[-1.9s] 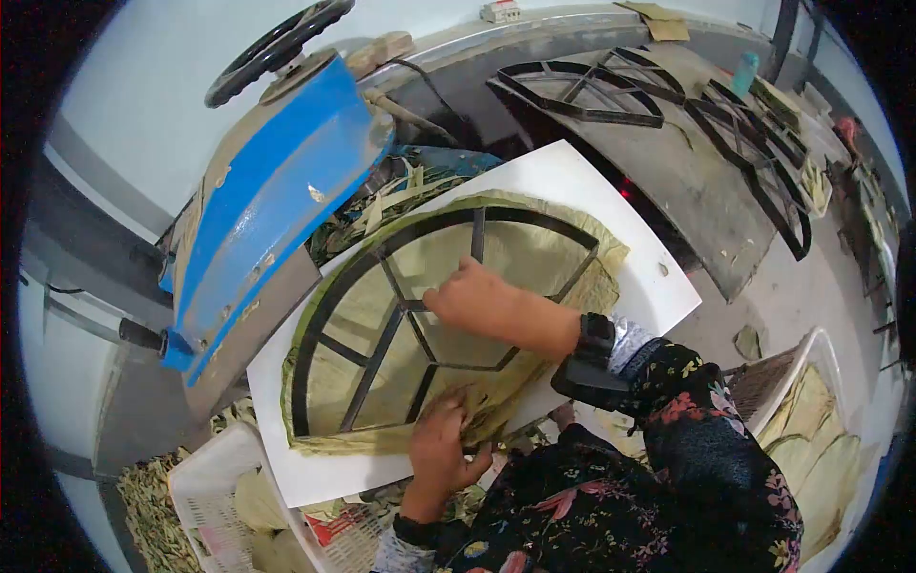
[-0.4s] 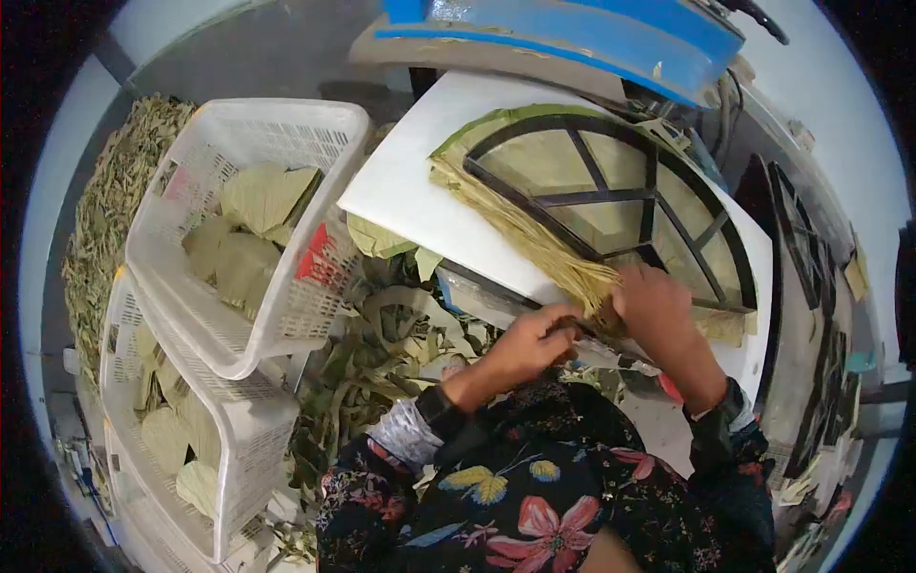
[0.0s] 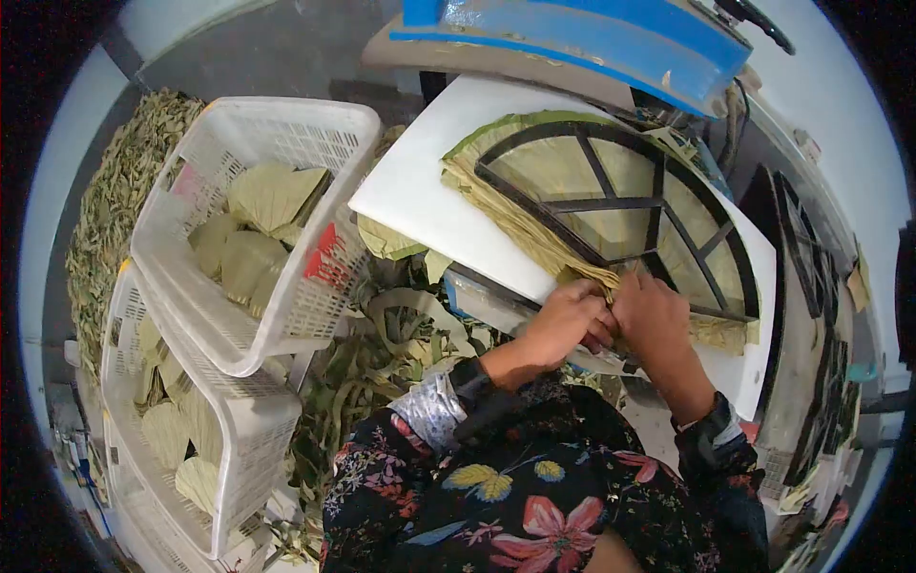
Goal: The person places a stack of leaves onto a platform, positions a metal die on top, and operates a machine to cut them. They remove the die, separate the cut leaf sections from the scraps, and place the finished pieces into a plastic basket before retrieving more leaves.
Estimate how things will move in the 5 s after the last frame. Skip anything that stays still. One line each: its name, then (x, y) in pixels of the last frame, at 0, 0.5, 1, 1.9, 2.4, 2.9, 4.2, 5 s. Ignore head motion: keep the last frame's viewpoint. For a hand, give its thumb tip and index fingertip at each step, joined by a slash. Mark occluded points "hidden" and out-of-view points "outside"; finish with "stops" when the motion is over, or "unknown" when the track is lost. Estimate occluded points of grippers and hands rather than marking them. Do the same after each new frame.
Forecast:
black fan-shaped metal cutting die: (637, 212) (638, 213) (671, 217) (670, 230) (672, 230) (675, 228) (670, 208) (670, 208)
stack of dried lotus leaves: (608, 226) (606, 231) (647, 236) (686, 261) (691, 262) (696, 263) (654, 227) (646, 231)
left hand: (600, 301)/(607, 307) (575, 330)/(578, 303) (686, 317)/(703, 280) (688, 320)/(695, 304) (691, 317)/(695, 304) (701, 306)/(698, 297) (605, 133)/(609, 100) outside
right hand: (624, 292)/(635, 290) (620, 300)/(632, 290) (672, 360)/(694, 334) (690, 361)/(711, 338) (689, 369)/(703, 349) (694, 361)/(707, 342) (618, 340)/(645, 296) (606, 337)/(614, 310)

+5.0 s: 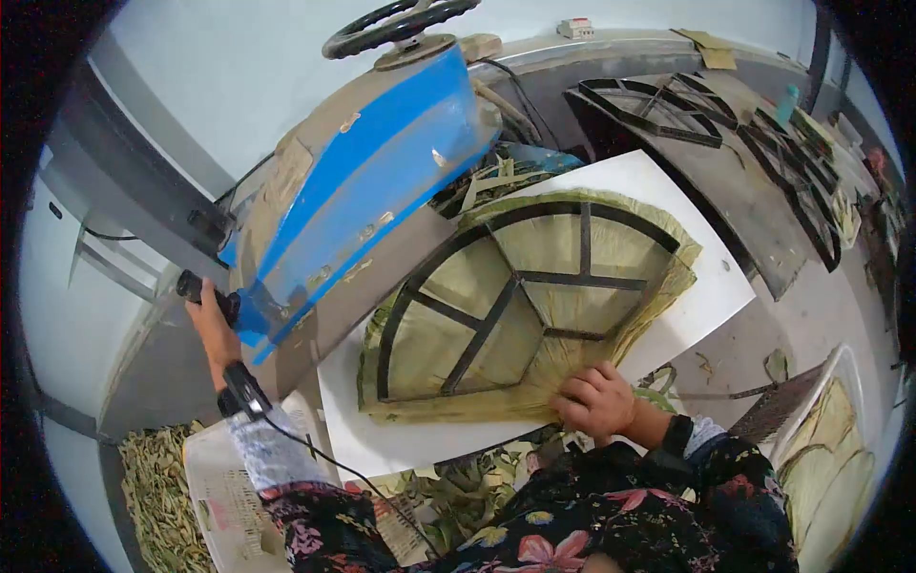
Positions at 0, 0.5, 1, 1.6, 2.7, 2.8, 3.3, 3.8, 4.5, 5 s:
stack of dried lotus leaves: (527, 312) (651, 261) (651, 261) (651, 261) (651, 261) (651, 261) (651, 261) (651, 261) (651, 261) (520, 314)
blue press swing arm with handles: (351, 201) (388, 244) (425, 232) (448, 239) (510, 217) (518, 213) (544, 205) (548, 208) (399, 245) (350, 192)
left hand: (205, 279)/(206, 283) (178, 331)/(192, 317) (206, 330)/(217, 316) (252, 355)/(257, 333) (433, 344)/(446, 292) (475, 333)/(480, 283) (576, 317)/(573, 266) (577, 311)/(585, 272) (434, 410)/(323, 379) (553, 416)/(550, 368)
right hand: (572, 416)/(556, 401) (471, 440)/(451, 366) (419, 338)/(409, 362) (508, 337)/(497, 361) (749, 172)/(719, 192) (749, 162)/(725, 180) (741, 147)/(728, 168) (747, 154)/(730, 174) (642, 224)/(661, 187) (637, 227)/(646, 216)

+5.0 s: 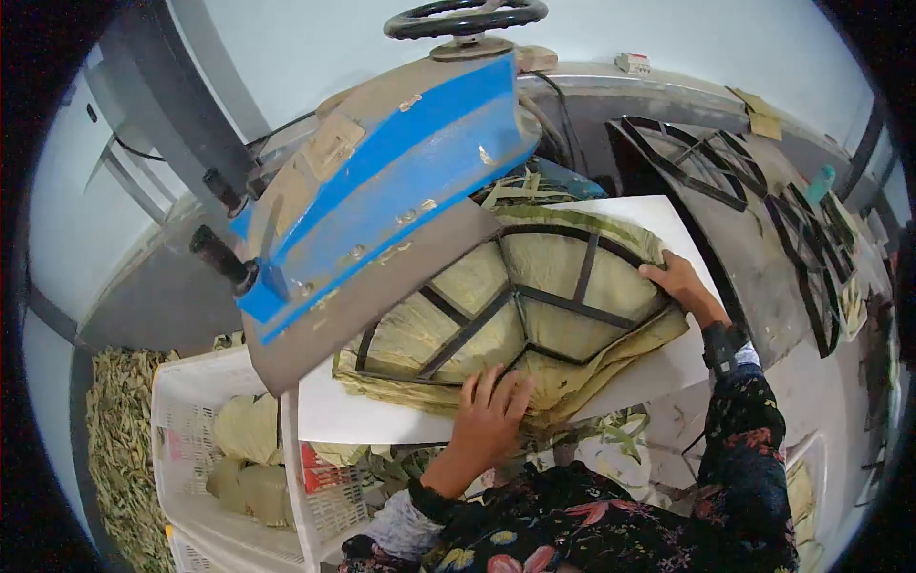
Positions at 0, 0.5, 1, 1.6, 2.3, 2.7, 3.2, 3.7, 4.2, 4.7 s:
black fan-shaped metal cutting die: (512, 298) (512, 298) (518, 299) (519, 336) (709, 273) (733, 248) (723, 218) stops
stack of dried lotus leaves: (512, 322) (554, 348) (554, 348) (554, 348) (564, 336) (521, 341) (460, 366) (459, 390) (285, 441) (237, 464)
left hand: (520, 427)/(528, 380) (436, 496)/(429, 471) (477, 507)/(473, 484) (483, 378)/(509, 365) (616, 399)/(617, 374) (589, 367)/(589, 342) (451, 425)/(435, 417) (465, 461)/(462, 439) (257, 498)/(244, 479) (206, 513)/(201, 517)
right hand: (644, 268)/(655, 260) (579, 457)/(558, 450) (557, 325)/(558, 294) (563, 344)/(560, 332) (751, 304)/(759, 292) (779, 296)/(784, 283) (547, 274)/(536, 238) (459, 341)/(453, 311) (458, 389)/(437, 365) (470, 370)/(457, 350)

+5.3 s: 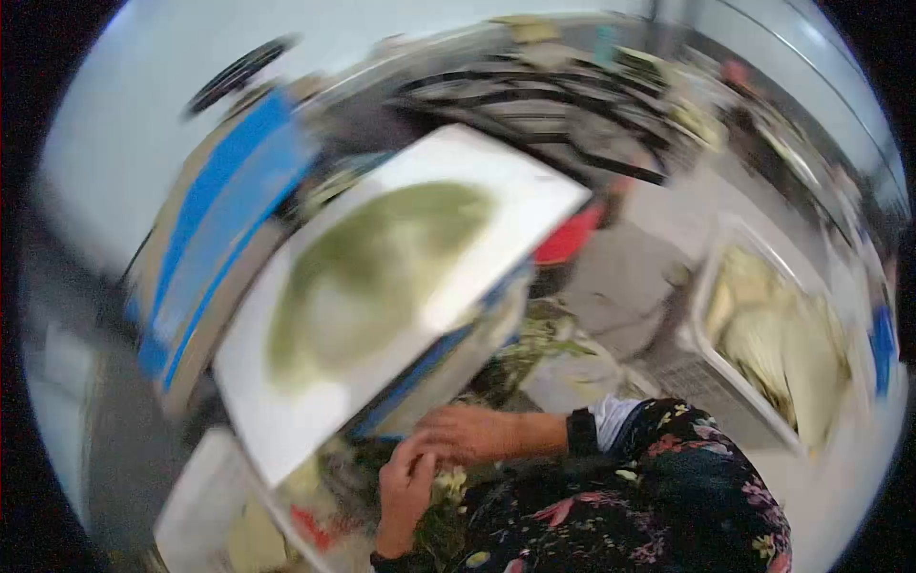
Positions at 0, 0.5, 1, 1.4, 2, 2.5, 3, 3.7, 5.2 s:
stack of dried lotus leaves: (813, 372) (813, 372) (813, 372) (813, 372) (815, 359) (821, 312) (732, 348) (735, 346) (432, 237)
left hand: (437, 458)/(435, 436) (636, 364)/(630, 359) (648, 356)/(645, 350) (709, 376)/(699, 373) (739, 370)/(730, 362) (804, 319)/(796, 314) (751, 344)/(742, 331) (742, 348)/(727, 337) (434, 362)/(427, 327)
right hand: (451, 447)/(425, 433) (746, 383)/(756, 367) (794, 390)/(813, 384) (832, 378)/(850, 394) (836, 382)/(841, 392) (824, 352)/(831, 343) (828, 377)/(832, 384) (762, 384)/(763, 370) (589, 233)/(567, 219)

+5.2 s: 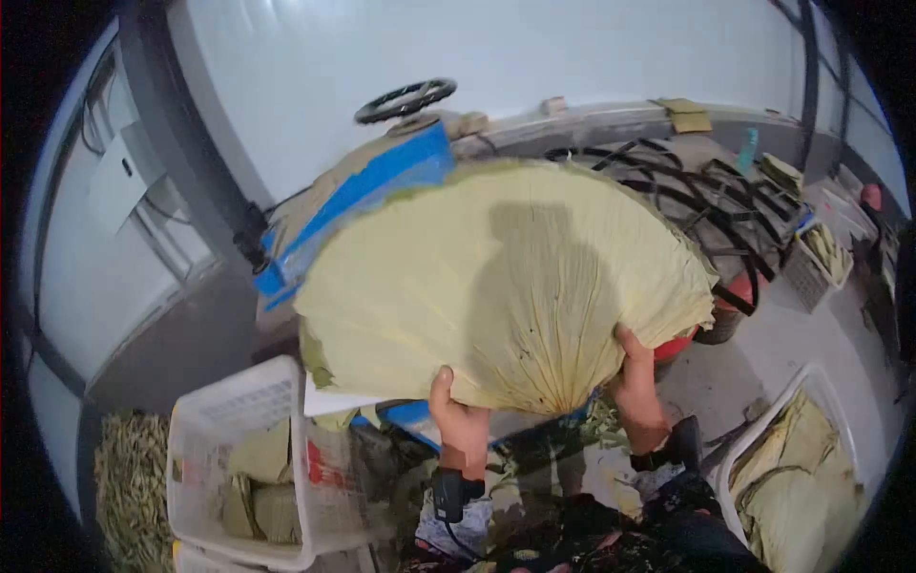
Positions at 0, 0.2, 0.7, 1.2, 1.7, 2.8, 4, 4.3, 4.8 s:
stack of dried lotus leaves: (504, 284) (506, 353) (527, 308) (482, 216) (500, 246) (478, 178) (447, 330) (455, 226) (491, 260)
left hand: (443, 366)/(456, 343) (456, 411)/(464, 402) (369, 463)/(371, 414) (378, 345)/(364, 327) (386, 345)/(372, 332) (456, 300)/(434, 255) (411, 415)/(386, 390) (301, 386)/(300, 362) (390, 365)/(389, 351)
right hand: (620, 323)/(613, 305) (592, 363)/(596, 353) (638, 275)/(635, 261) (624, 215)/(611, 204) (607, 235)/(591, 219) (505, 166)/(506, 142) (537, 327)/(539, 322) (572, 236)/(577, 222) (596, 261)/(584, 247)

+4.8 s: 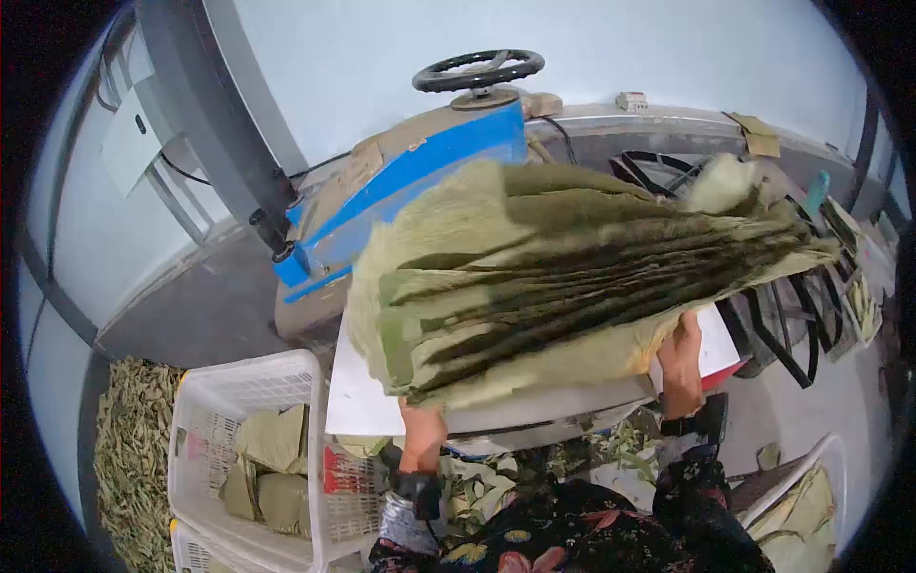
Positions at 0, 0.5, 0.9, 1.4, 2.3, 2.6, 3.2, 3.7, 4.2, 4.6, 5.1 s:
black fan-shaped metal cutting die: (766, 308) (766, 308) (766, 308) (766, 308) (766, 308) (766, 308) (766, 308) (738, 257) (568, 293) (443, 311) (558, 226)
stack of dried lotus leaves: (565, 279) (588, 310) (577, 281) (591, 313) (534, 342) (525, 324) (550, 312) (540, 313) (475, 333) (476, 338) (535, 314)
left hand: (440, 399)/(440, 383) (443, 393)/(441, 381) (446, 396)/(426, 379) (422, 398)/(417, 378) (411, 381)/(412, 370) (444, 359)/(415, 316) (555, 407)/(553, 373) (555, 413)/(541, 378) (559, 407)/(549, 374) stops
right hand: (689, 313)/(675, 290) (694, 306)/(680, 285) (676, 310)/(661, 286) (646, 327)/(638, 309) (613, 377)/(604, 365) (586, 355)/(581, 349) (639, 372)/(630, 365) (776, 301)/(778, 293) (669, 299)/(671, 289) (559, 303)/(562, 291) (558, 303)/(553, 295)

